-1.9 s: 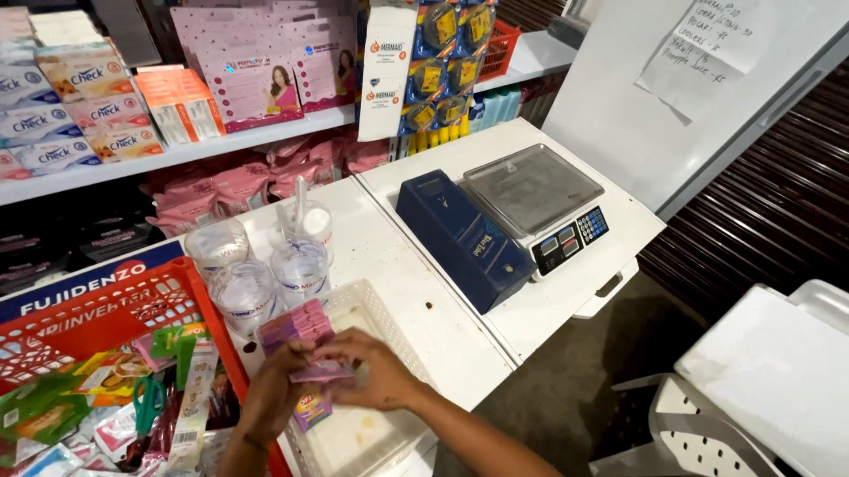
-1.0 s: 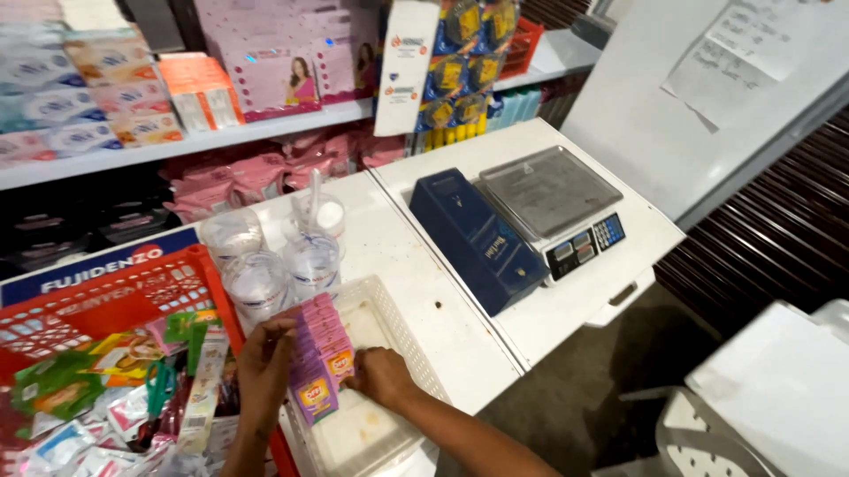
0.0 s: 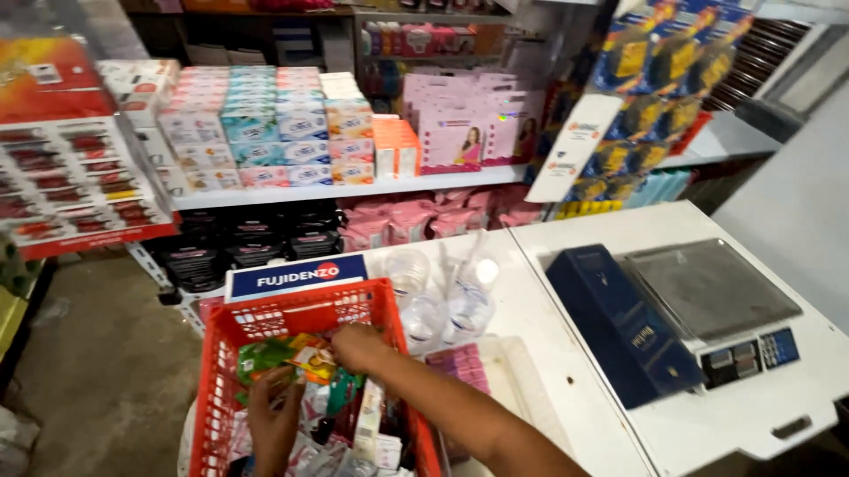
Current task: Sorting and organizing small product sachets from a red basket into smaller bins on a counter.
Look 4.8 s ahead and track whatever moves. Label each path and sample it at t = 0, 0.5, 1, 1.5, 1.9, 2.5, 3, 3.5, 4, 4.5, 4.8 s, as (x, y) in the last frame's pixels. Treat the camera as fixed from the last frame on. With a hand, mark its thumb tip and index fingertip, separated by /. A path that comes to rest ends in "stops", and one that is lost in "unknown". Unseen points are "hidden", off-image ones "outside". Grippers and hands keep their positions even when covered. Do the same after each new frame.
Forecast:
pink sachet: (489, 421) (481, 413) (473, 406) (473, 406) (473, 406) (473, 406) (473, 406) (473, 406) (473, 406) hidden hidden
bunch of pink sachets: hidden (326, 345) (331, 380) (330, 368) (293, 373) (294, 390) (314, 378) (318, 358) (245, 384) (227, 385) (198, 394)
yellow packet: (310, 358) (269, 317) (257, 329) (232, 353) stops
left hand: (299, 380)/(288, 371) (277, 375)/(275, 367) (259, 370)/(255, 360) (322, 377)/(324, 377) (288, 373)/(300, 367) (263, 357)/(312, 354) (247, 356)/(325, 365) (317, 361)/(317, 345) (230, 367)/(241, 349) (208, 370)/(224, 352) (174, 379)/(196, 358)
right hand: (341, 354)/(345, 352) (325, 330)/(325, 322) (335, 365)/(323, 341) (342, 360)/(332, 339) (344, 348)/(340, 339) (344, 348)/(337, 346) (327, 364)/(320, 355) (328, 357)/(326, 348) outside/(312, 450) (378, 475)/(351, 463) (322, 351)/(314, 348)

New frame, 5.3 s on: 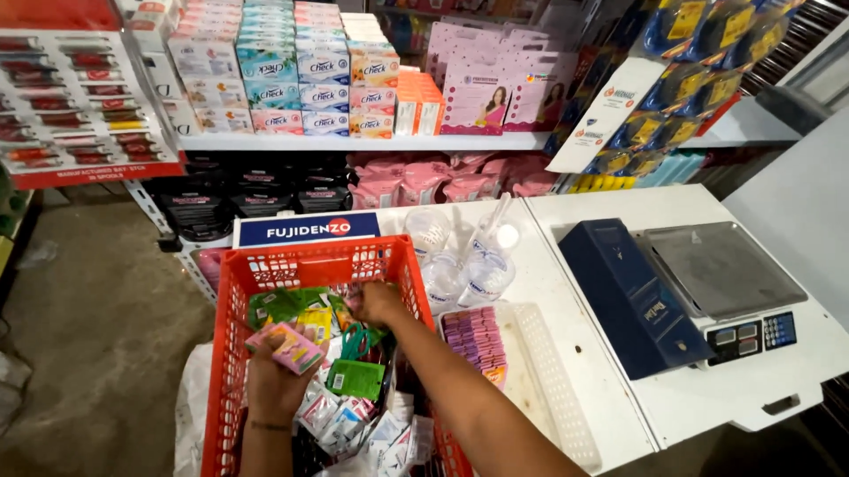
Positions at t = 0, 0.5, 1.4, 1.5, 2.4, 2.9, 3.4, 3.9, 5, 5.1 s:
bunch of pink sachets: (285, 347) (273, 351) (291, 351) (291, 351) (296, 352) (292, 351) (294, 351) (325, 368) (468, 378) (483, 382)
left hand: (276, 335)/(288, 325) (257, 340)/(274, 331) (289, 339)/(299, 326) (289, 339)/(302, 326) (295, 342)/(302, 328) (290, 339)/(300, 325) (294, 338)/(308, 328) (287, 340)/(323, 327) (477, 359)/(466, 336) (480, 363)/(477, 348)
right hand: (348, 308)/(354, 303) (361, 279)/(363, 279) (365, 307)/(376, 292) (364, 305)/(376, 288) (370, 314)/(380, 297) (374, 305)/(380, 299) (364, 285)/(367, 287) (339, 324)/(340, 334) (536, 346)/(535, 343) (575, 360)/(571, 356)

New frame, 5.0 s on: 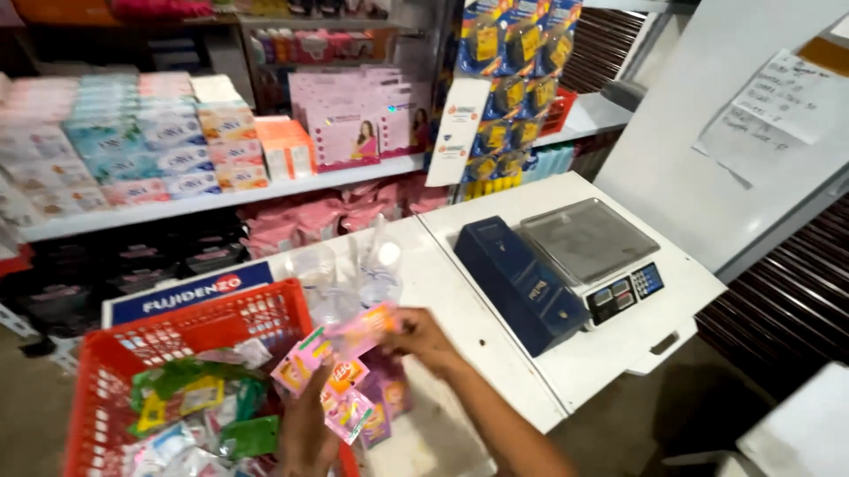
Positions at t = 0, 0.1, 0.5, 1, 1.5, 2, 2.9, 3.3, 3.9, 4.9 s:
bunch of pink sachets: (325, 384) (349, 384) (364, 375) (370, 375) (375, 377) (367, 382) (371, 365) (377, 371) (363, 364) (390, 373)
left hand: (328, 364)/(320, 346) (339, 368)/(339, 355) (355, 367)/(357, 355) (363, 370)/(370, 358) (370, 374)/(369, 359) (362, 378)/(370, 367) (382, 372)/(371, 352) (386, 373)/(373, 353) (388, 391)/(371, 368) (389, 389)/(390, 380)
right hand: (383, 336)/(384, 334) (427, 340)/(426, 338) (410, 397)/(414, 387) (407, 404)/(418, 395) (417, 406)/(424, 381) (443, 345)/(444, 341) (412, 403)/(421, 390) (417, 379)/(421, 375) (423, 397)/(430, 393) (413, 388)/(428, 393)

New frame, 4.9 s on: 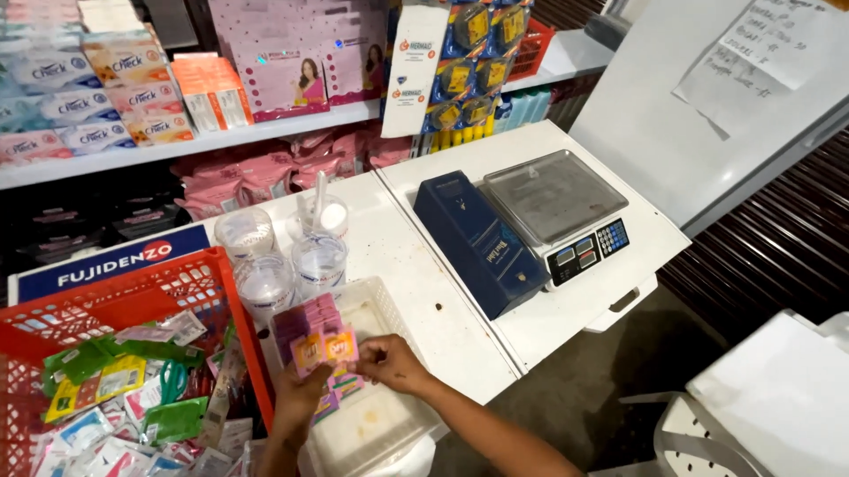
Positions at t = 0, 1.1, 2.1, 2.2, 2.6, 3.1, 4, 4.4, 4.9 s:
bunch of pink sachets: (324, 352) (344, 384) (342, 381) (341, 379) (341, 398) hidden hidden hidden hidden
bunch of green and orange sachets: hidden hidden hidden hidden hidden (27, 372) (47, 366) stops
left hand: (328, 366)/(329, 357) (344, 400)/(327, 384) (350, 402)/(334, 396) (349, 402)/(332, 396) (284, 399)/(252, 385) (15, 409)/(25, 391) (15, 376)/(27, 364) (25, 373)/(35, 365) (19, 363)/(70, 345)
right hand: (351, 366)/(368, 371) (363, 387)/(367, 388) (361, 394)/(366, 393) (356, 404)/(367, 394) (324, 366)/(337, 369) (102, 377)/(106, 370) (76, 363)/(85, 359) (69, 393)/(68, 377) (50, 330)/(52, 329)

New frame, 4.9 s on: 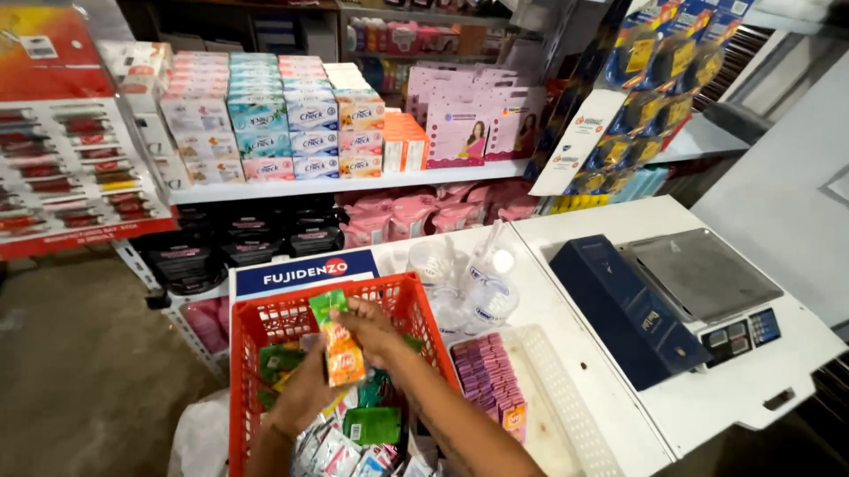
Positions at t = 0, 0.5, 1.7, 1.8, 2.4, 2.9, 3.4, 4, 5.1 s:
bunch of green and orange sachets: (338, 339) (329, 353) (294, 349) (275, 349) (277, 354) (280, 359) (304, 349) (274, 356) (307, 345)
yellow packet: hidden hidden (334, 370) (330, 367) (342, 338) (347, 330) (367, 335) stops
left hand: (321, 336)/(346, 329) (309, 340)/(337, 334) (288, 337)/(309, 325) (269, 338)/(280, 326) (265, 343)/(270, 326) (272, 341)/(283, 338) (282, 330)/(311, 330) (256, 337)/(282, 337) (310, 339)/(314, 326)
right hand: (333, 313)/(329, 312) (344, 331)/(340, 308) (329, 335)/(332, 347) (337, 328)/(340, 339) (351, 361)/(350, 353) (347, 364)/(343, 355) (313, 362)/(311, 355) (304, 371)/(302, 358) (318, 330)/(329, 330)

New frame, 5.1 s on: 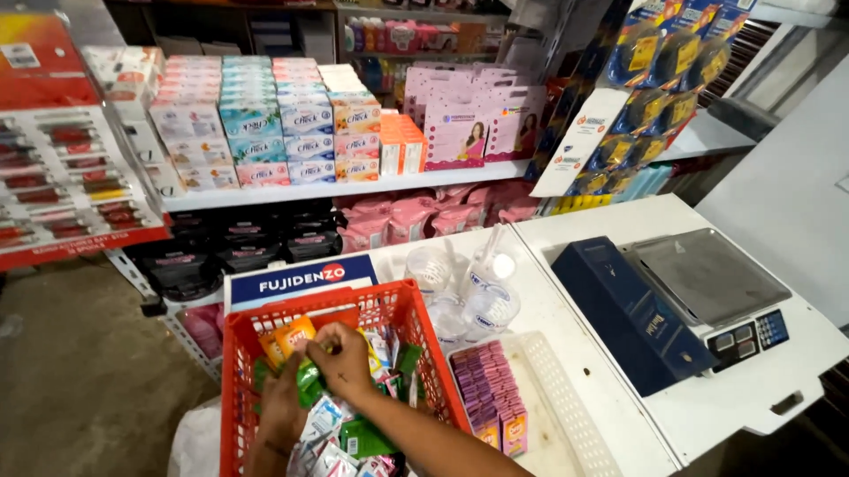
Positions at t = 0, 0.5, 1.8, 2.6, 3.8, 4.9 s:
bunch of green and orange sachets: (295, 358) (271, 366) (287, 372) (271, 363) (276, 378) (315, 383)
left hand: (299, 352)/(303, 338) (254, 358)/(271, 341) (293, 355)/(297, 353) (264, 355)/(273, 342) (269, 362)/(278, 354) (320, 367)/(333, 361)
right hand: (306, 343)/(319, 343) (334, 382)/(337, 373) (347, 332)/(349, 334) (322, 374)/(320, 361) (353, 368)/(337, 366) (328, 434)/(298, 325)

